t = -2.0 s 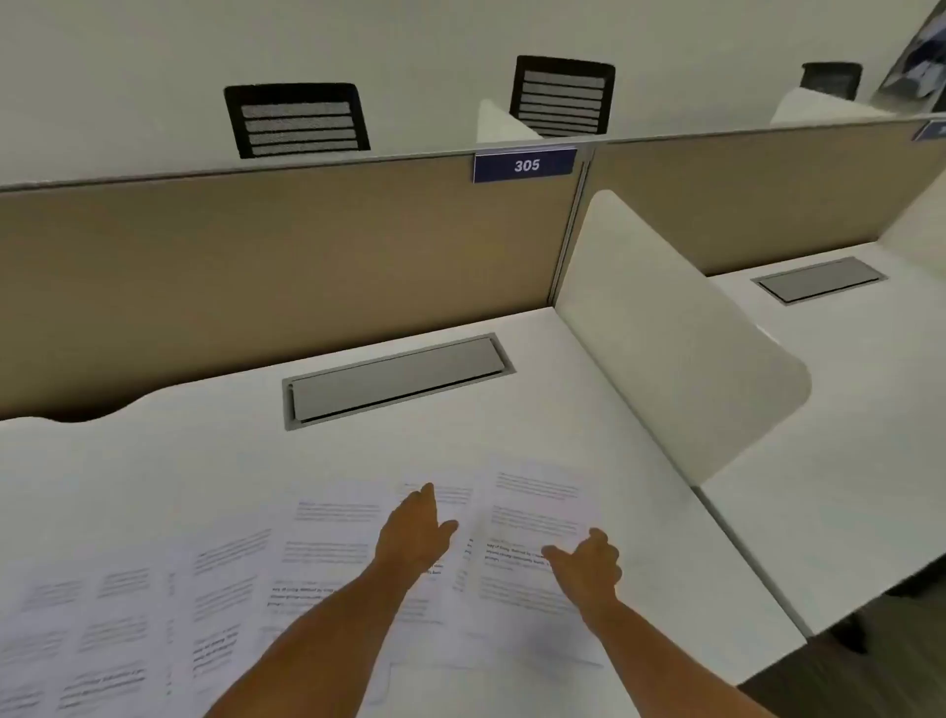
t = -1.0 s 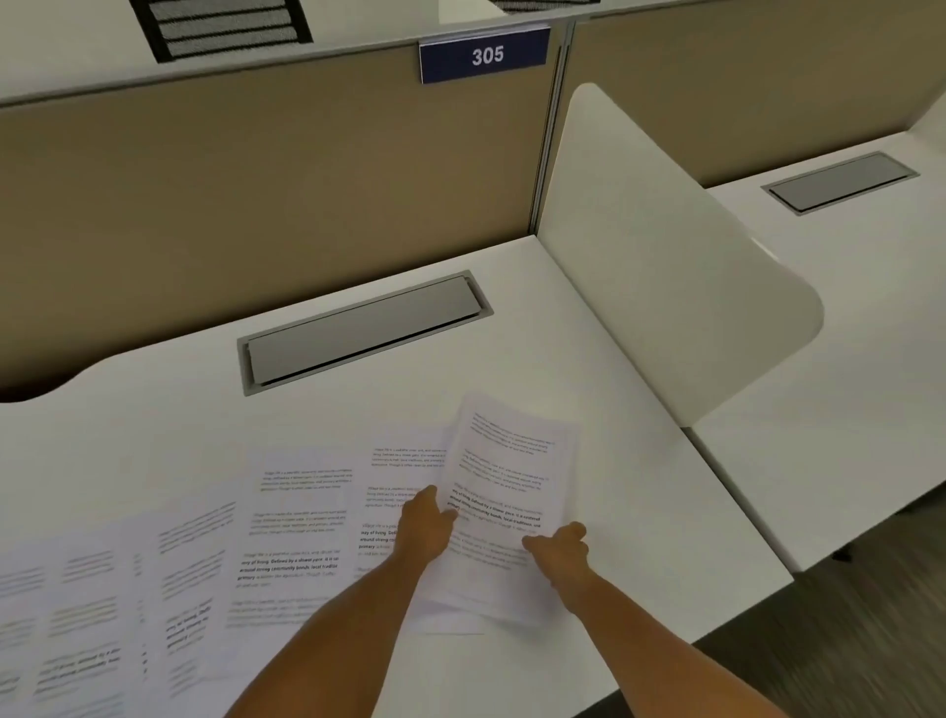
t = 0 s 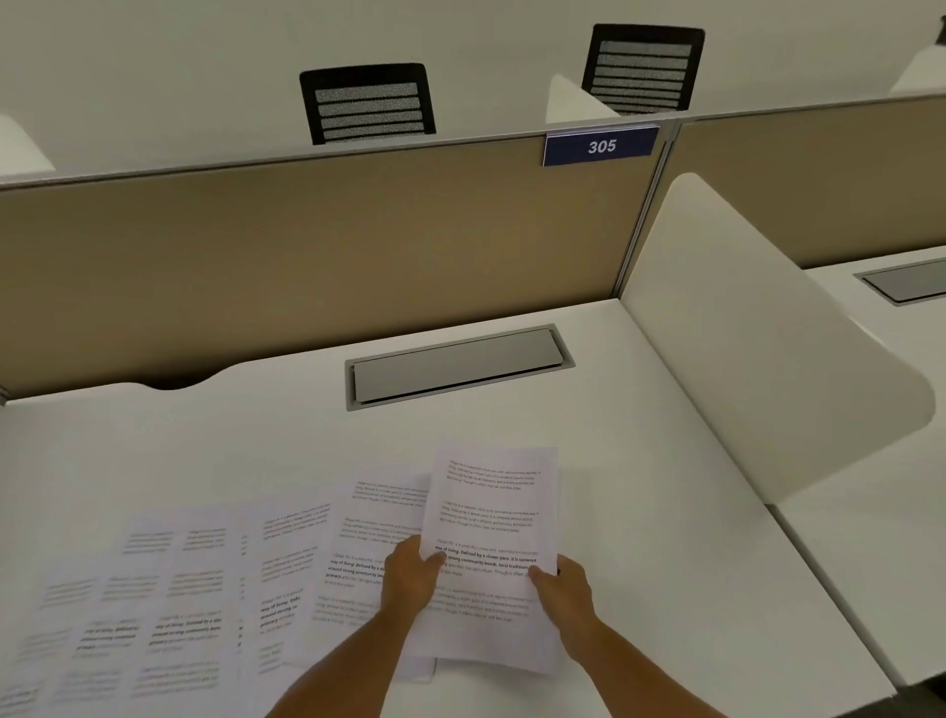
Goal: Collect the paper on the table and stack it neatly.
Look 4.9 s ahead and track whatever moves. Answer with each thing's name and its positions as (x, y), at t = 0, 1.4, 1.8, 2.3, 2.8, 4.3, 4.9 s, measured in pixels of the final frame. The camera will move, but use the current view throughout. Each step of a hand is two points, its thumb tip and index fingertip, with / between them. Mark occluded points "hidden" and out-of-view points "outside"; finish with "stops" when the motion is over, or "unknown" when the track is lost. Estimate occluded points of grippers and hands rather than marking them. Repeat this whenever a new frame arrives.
printed paper stack: (488, 555) (482, 577) (454, 576) (378, 563) (378, 562) (335, 566) (287, 589)
left hand: (443, 554)/(434, 546) (438, 576)/(424, 559) (401, 567)/(390, 547) (327, 552)/(319, 537) (333, 558)/(323, 548) (300, 587)/(287, 567) (250, 613)/(232, 597)
right hand: (533, 575)/(526, 564) (521, 589)/(528, 572) (497, 591)/(489, 571) (416, 577)/(411, 554) (415, 579)/(431, 557) (385, 560)/(393, 539) (335, 593)/(338, 570)

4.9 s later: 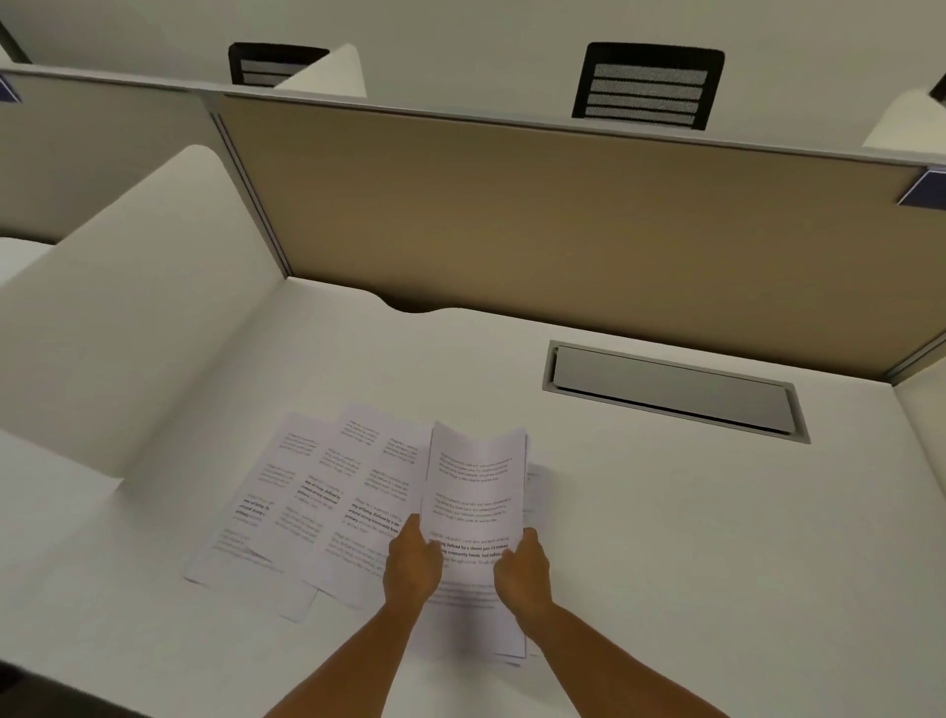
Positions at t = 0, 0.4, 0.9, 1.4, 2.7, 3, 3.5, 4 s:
printed paper stack: (473, 536) (471, 541) (471, 542) (475, 550) (408, 537) (396, 531) stops
left hand: (437, 539)/(422, 515) (434, 547)/(410, 526) (435, 545)/(404, 531) (443, 555)/(414, 530) (368, 529)/(372, 516) (364, 522)/(348, 499) (353, 513)/(342, 499) (357, 518)/(351, 515)
right hand: (509, 561)/(512, 540) (508, 563)/(528, 540) (501, 552)/(540, 538) (496, 572)/(505, 557) (428, 567)/(419, 546) (413, 552)/(419, 536) (415, 547)/(440, 534) (413, 542)/(447, 540)

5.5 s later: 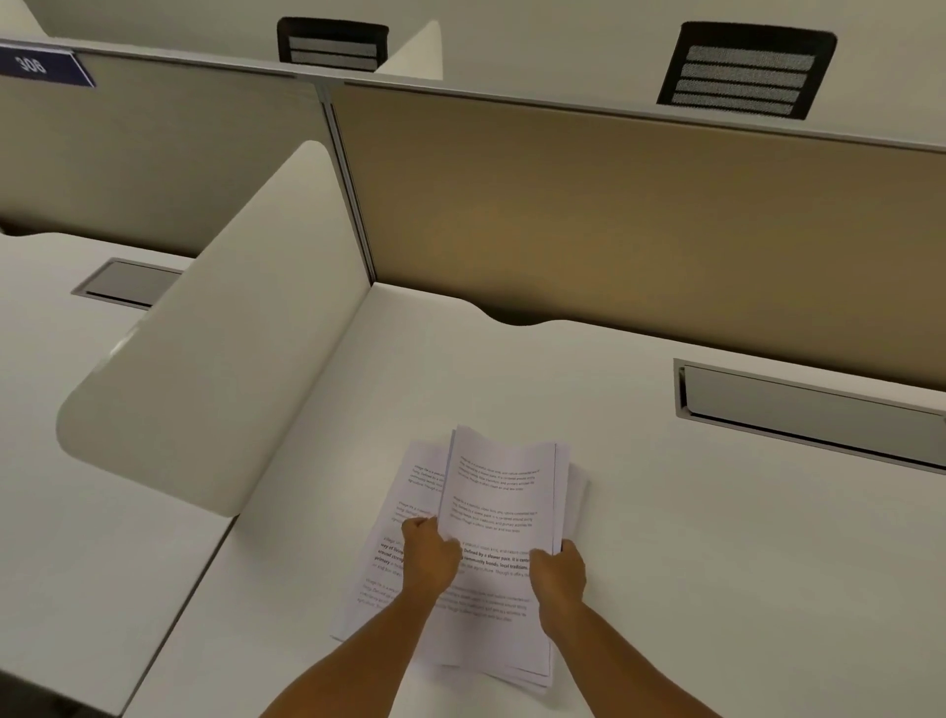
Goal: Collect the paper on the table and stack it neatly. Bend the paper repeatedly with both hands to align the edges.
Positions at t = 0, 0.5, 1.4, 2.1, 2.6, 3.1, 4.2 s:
printed paper stack: (495, 551) (474, 554) (433, 558) (437, 552) (504, 529) (693, 587) (813, 637)
left hand: (454, 543)/(443, 536) (431, 544)/(433, 520) (390, 549)/(373, 539) (393, 544)/(379, 523) (468, 525)/(458, 497) (670, 584)/(646, 541) (777, 609)/(733, 565)
right hand: (537, 561)/(545, 548) (516, 565)/(513, 554) (481, 569)/(489, 556) (475, 560)/(487, 537) (551, 547)/(561, 522) (743, 617)/(742, 575) (874, 653)/(869, 614)

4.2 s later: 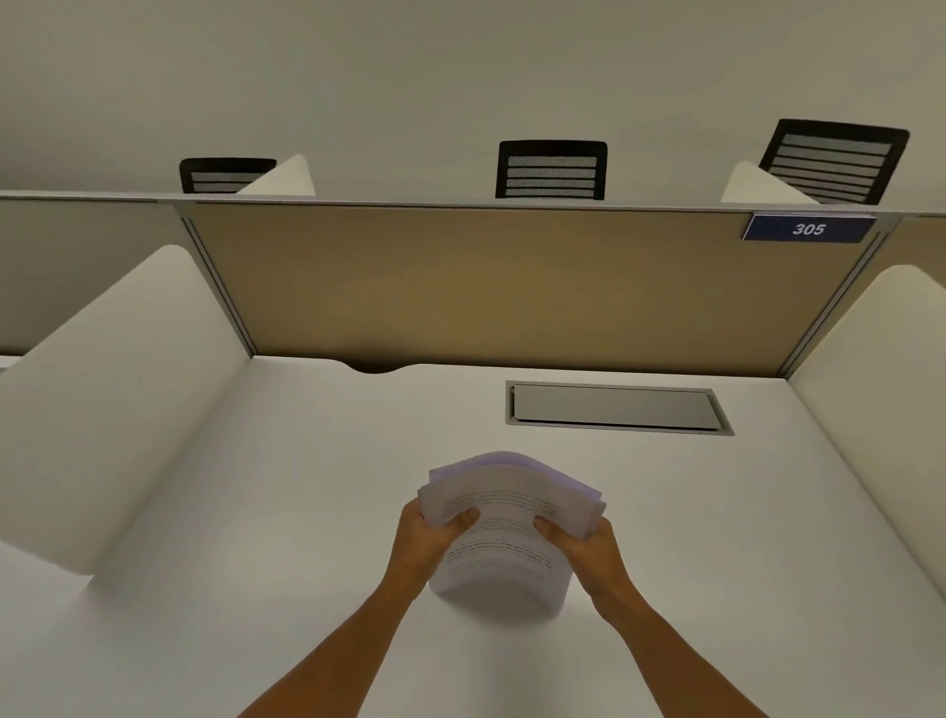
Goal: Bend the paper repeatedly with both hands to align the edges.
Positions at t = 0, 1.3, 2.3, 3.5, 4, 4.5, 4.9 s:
printed paper stack: (507, 526) (498, 522) (500, 524) (530, 546) (508, 571) (511, 568) (506, 534)
left hand: (479, 510)/(465, 493) (443, 464)/(454, 478) (431, 463)/(443, 489) (488, 490)/(495, 473) (451, 499)/(453, 507) (446, 500)/(448, 496) (437, 505)/(444, 499)
right hand: (534, 522)/(540, 500) (546, 483)/(536, 495) (562, 463)/(558, 504) (536, 495)/(522, 496) (598, 540)/(604, 541) (598, 503)/(590, 495) (588, 514)/(580, 511)

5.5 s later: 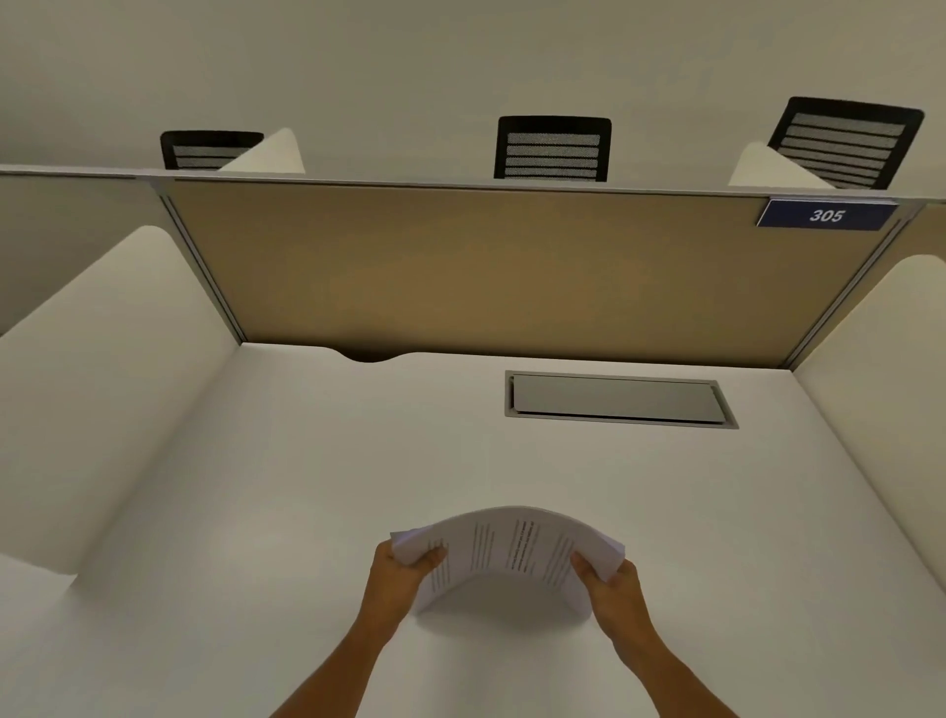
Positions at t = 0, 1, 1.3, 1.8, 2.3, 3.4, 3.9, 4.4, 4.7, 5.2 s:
printed paper stack: (506, 543) (507, 535) (510, 536) (513, 532) (511, 538) (540, 539) (523, 521) (522, 513) (520, 503) (517, 500)
left hand: (445, 551)/(441, 532) (445, 557)/(434, 538) (451, 566)/(437, 548) (451, 569)/(440, 552) (443, 558)/(433, 546) (505, 485)/(514, 482) (480, 484)/(487, 482) (486, 500)/(489, 491) (477, 495)/(479, 484) (474, 499)/(478, 487)
right hand: (575, 555)/(575, 535) (575, 553)/(578, 532) (570, 564)/(576, 545) (571, 566)/(576, 551) (565, 550)/(567, 549) (555, 490)/(557, 497) (578, 499)/(564, 485) (562, 493)/(550, 497) (560, 491)/(552, 484) (556, 500)/(544, 496)

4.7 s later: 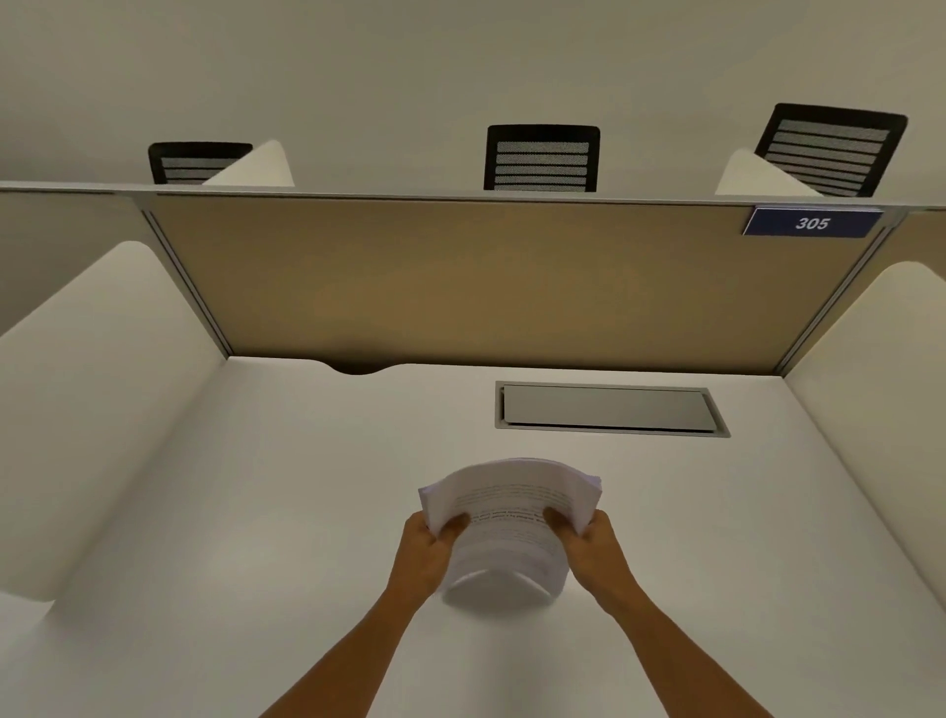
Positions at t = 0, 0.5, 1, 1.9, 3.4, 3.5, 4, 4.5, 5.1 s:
printed paper stack: (507, 521) (504, 518) (503, 524) (523, 537) (499, 512) (502, 517) (498, 521) (500, 524) (497, 510)
left hand: (463, 514)/(465, 503) (460, 518)/(464, 506) (463, 527)/(473, 515) (474, 494)/(474, 437) (438, 518)/(437, 507) (442, 529)/(444, 516) (438, 529)/(436, 516) (436, 537)/(434, 524) (426, 523)/(431, 509)
right hand: (547, 508)/(540, 502) (544, 518)/(531, 514) (542, 531)/(533, 522) (550, 502)/(543, 506) (569, 526)/(557, 514) (570, 532)/(556, 526) (571, 530)/(560, 527) (566, 531)/(557, 529) (571, 509)/(566, 505)

